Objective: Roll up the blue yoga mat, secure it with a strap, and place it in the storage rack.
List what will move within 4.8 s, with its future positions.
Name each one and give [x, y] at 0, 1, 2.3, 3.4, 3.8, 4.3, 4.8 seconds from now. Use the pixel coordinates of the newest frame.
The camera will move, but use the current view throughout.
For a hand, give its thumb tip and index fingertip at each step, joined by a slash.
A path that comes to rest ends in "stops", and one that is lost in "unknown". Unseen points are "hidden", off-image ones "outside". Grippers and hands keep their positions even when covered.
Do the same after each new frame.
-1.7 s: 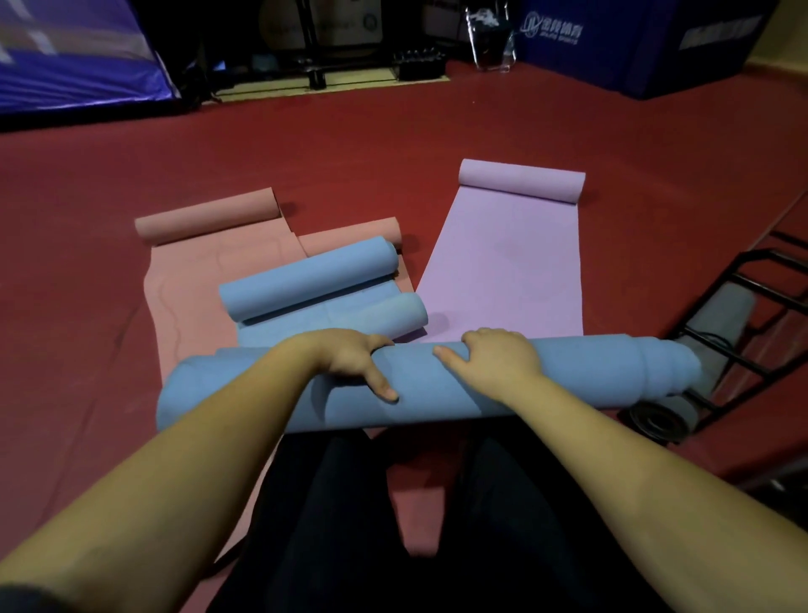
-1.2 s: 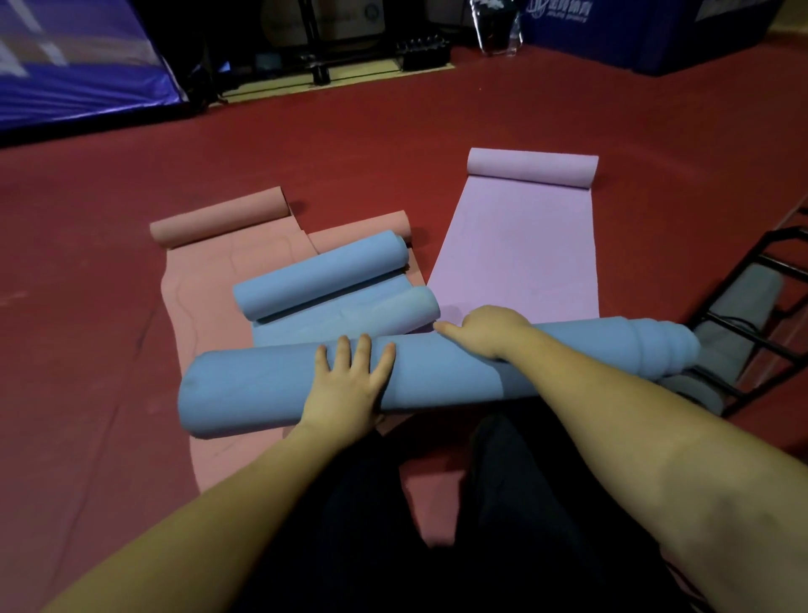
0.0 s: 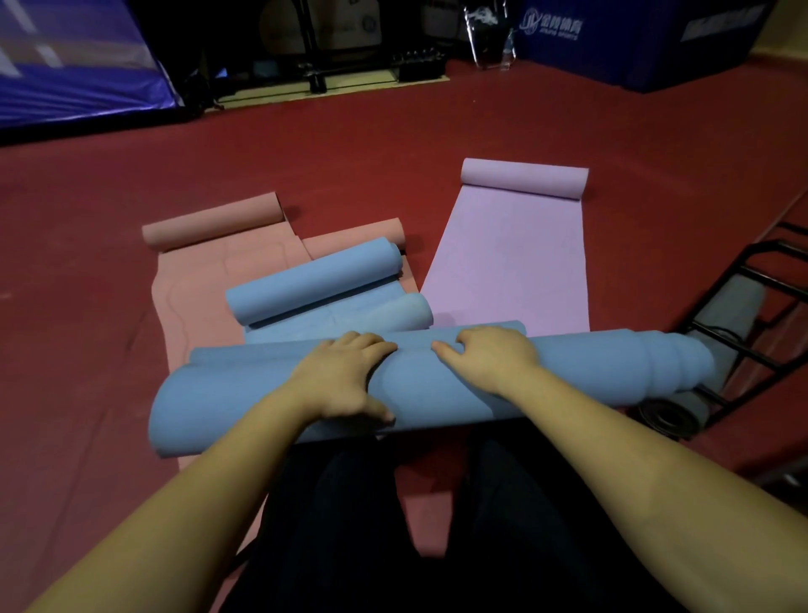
blue yoga mat: [427, 386] [441, 413] [415, 382] [412, 374] [412, 375] [409, 371] [403, 348]
left hand: [393, 416]/[391, 346] [403, 474]/[383, 381] [389, 355]/[367, 361] [387, 423]/[366, 367] [384, 423]/[369, 340] [393, 399]/[367, 338] [369, 357]/[340, 319]
right hand: [437, 341]/[463, 346] [443, 356]/[462, 363] [442, 272]/[427, 264] [429, 338]/[433, 330] [436, 354]/[441, 350] [431, 445]/[438, 358] [432, 390]/[430, 317]

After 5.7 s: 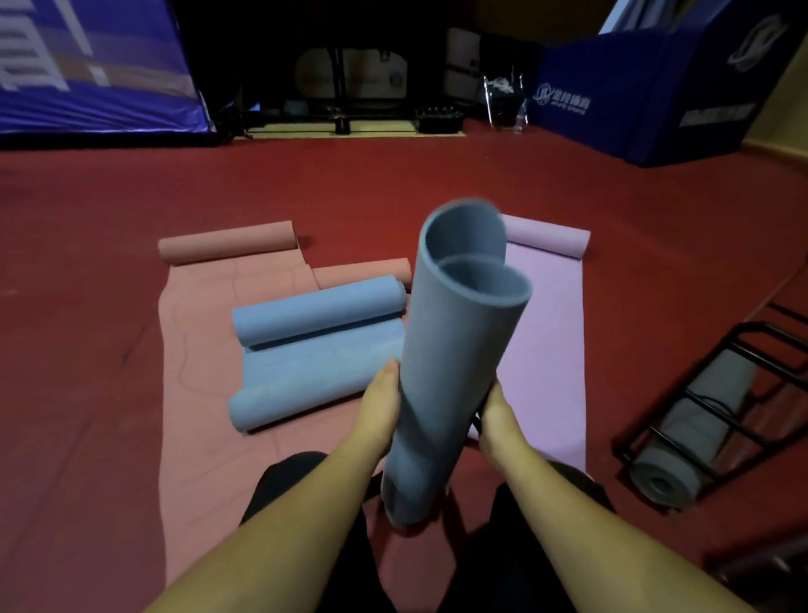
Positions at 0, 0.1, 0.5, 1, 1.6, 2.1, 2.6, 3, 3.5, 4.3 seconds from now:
blue yoga mat: [446, 367] [449, 361] [459, 378] [476, 399] [477, 408] [466, 431] [453, 449] [450, 455] [452, 458] [454, 467]
left hand: [391, 350]/[422, 366] [386, 336]/[424, 339] [401, 299]/[421, 303] [457, 282]/[466, 278] [462, 280]/[477, 293] [446, 337]/[453, 327] [426, 353]/[443, 359] [422, 371]/[430, 378] [408, 362]/[425, 354] [416, 367]/[438, 364]
right hand: [485, 358]/[455, 374] [495, 345]/[464, 356] [529, 304]/[481, 310] [547, 294]/[494, 301] [535, 316]/[506, 310] [512, 340]/[487, 340] [495, 373]/[477, 364] [486, 400]/[478, 388] [489, 356]/[469, 359] [497, 364]/[473, 362]

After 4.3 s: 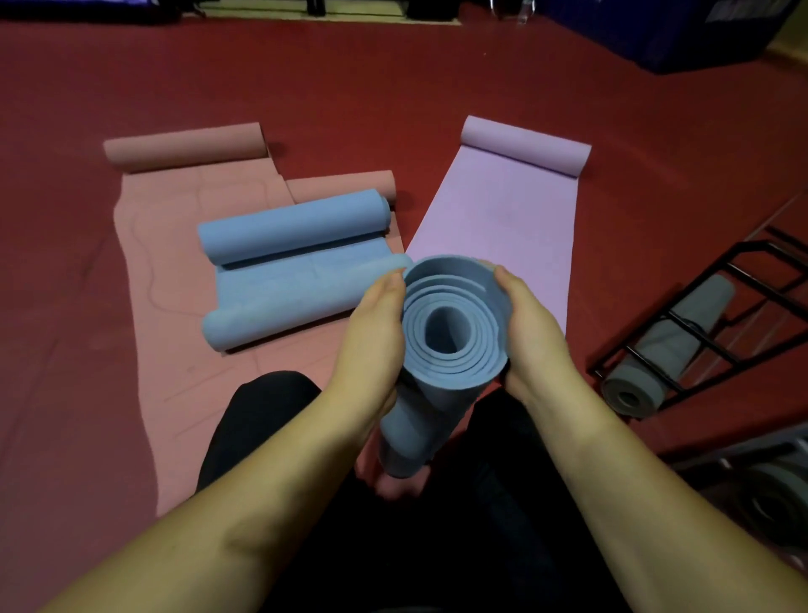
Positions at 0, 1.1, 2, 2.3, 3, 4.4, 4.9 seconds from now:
blue yoga mat: [438, 386] [440, 367] [592, 383] [624, 414] [619, 420] [487, 395] [475, 375]
black strap: hidden hidden hidden hidden [613, 540] [508, 292] [501, 314]
left hand: [399, 280]/[425, 277] [473, 295]/[459, 276] [665, 339]/[662, 318] [703, 392]/[693, 373] [685, 407]/[686, 398] [498, 325]/[509, 276] [473, 291]/[479, 262]
right hand: [491, 278]/[464, 276] [501, 291]/[489, 280] [675, 359]/[658, 360] [684, 481]/[667, 481] [594, 550]/[596, 549] [524, 290]/[511, 287] [515, 348]/[511, 327]

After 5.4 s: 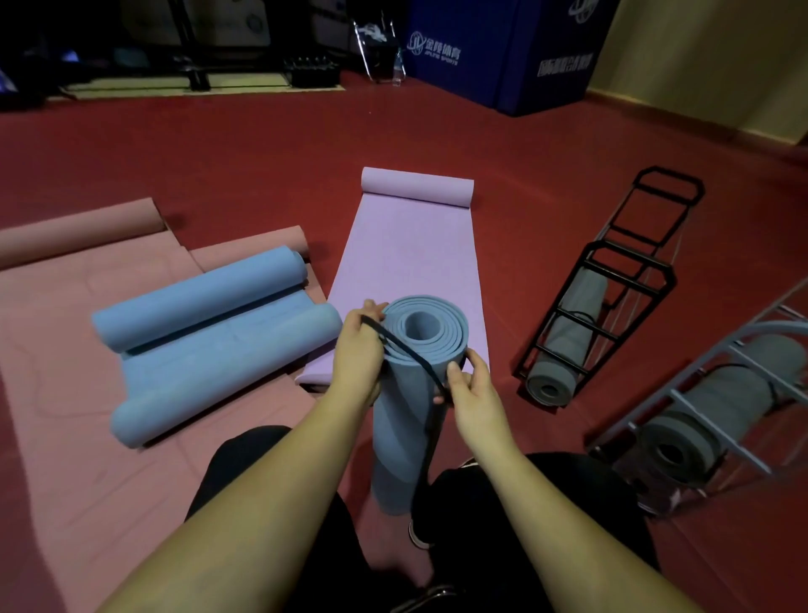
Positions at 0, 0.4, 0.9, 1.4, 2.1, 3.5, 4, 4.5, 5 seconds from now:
blue yoga mat: [410, 402] [407, 401] [396, 400] [407, 394] [414, 386] [418, 341] [409, 342] [409, 327] [457, 375]
black strap: [409, 351] [402, 362] [384, 352] [398, 368] [414, 399] [412, 389] [405, 403] [405, 364] [460, 369]
left hand: [368, 302]/[388, 312] [346, 326]/[379, 324] [343, 323]/[365, 326] [373, 321]/[383, 329] [369, 332]/[394, 340] [387, 336]/[402, 339] [385, 352]/[393, 357] [373, 324]/[399, 334] [457, 372]/[439, 373]
right hand: [454, 362]/[457, 347] [462, 353]/[455, 341] [411, 370]/[441, 326] [420, 382]/[452, 323] [470, 333]/[457, 343] [455, 339]/[446, 338] [440, 355]/[425, 368] [418, 378]/[421, 361] [463, 394]/[453, 410]

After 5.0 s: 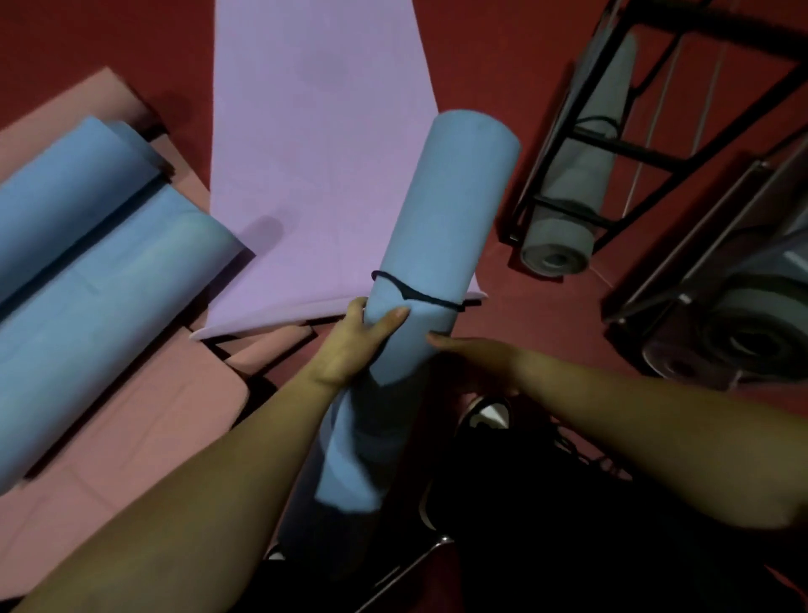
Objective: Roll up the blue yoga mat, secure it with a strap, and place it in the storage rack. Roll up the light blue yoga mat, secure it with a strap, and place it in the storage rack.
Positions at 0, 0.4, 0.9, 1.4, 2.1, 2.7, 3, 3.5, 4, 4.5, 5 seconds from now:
blue yoga mat: [404, 335] [472, 372] [531, 348] [567, 313] [611, 232] [688, 136] [682, 139] [717, 94] hidden hidden hidden
black strap: [415, 294] [483, 312] [533, 287] [569, 250] [616, 154] [648, 62] [656, 58] [677, 24] hidden hidden hidden
left hand: [409, 310]/[384, 305] [478, 331]/[448, 315] [521, 340]/[482, 292] [525, 321]/[486, 280] [555, 285]/[526, 262] [566, 231]/[530, 227] [583, 219]/[540, 225] [604, 161]/[556, 174] [496, 233]/[485, 254] [232, 337]/[244, 355] outside
right hand: [427, 340]/[419, 353] [483, 359]/[468, 372] [534, 328]/[505, 340] [570, 300]/[530, 306] [546, 324]/[556, 312] [593, 207]/[595, 217] [591, 221]/[584, 221] [613, 167]/[605, 181] [579, 240]/[567, 247] [316, 282]/[326, 295] [95, 351]/[131, 339]

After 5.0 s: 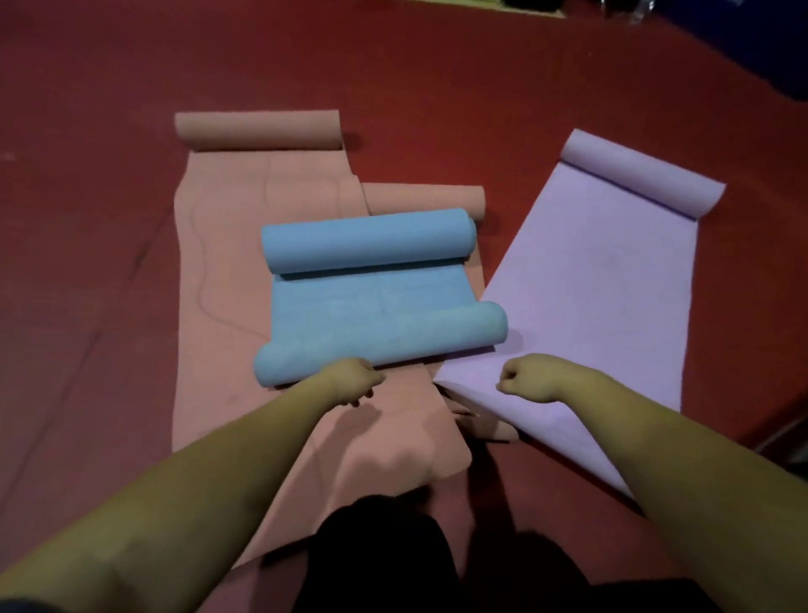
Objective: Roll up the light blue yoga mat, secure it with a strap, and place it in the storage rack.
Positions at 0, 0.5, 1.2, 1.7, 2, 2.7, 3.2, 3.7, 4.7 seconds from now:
light blue yoga mat: [375, 293] [376, 294] [379, 295] [379, 296] [383, 315] [385, 368] [385, 377] [385, 376] [378, 368]
left hand: [386, 378]/[380, 388] [364, 340]/[347, 325] [348, 365]/[343, 365] [304, 392]/[286, 403] [312, 494]/[283, 511] [307, 585]/[274, 611] outside outside outside/[298, 517]
right hand: [502, 386]/[508, 388] [435, 341]/[434, 317] [452, 350]/[460, 349] [530, 371]/[518, 356] [569, 446]/[567, 438] [580, 555]/[617, 576] [531, 557]/[579, 573] [581, 605]/[591, 584] [571, 546]/[603, 559]

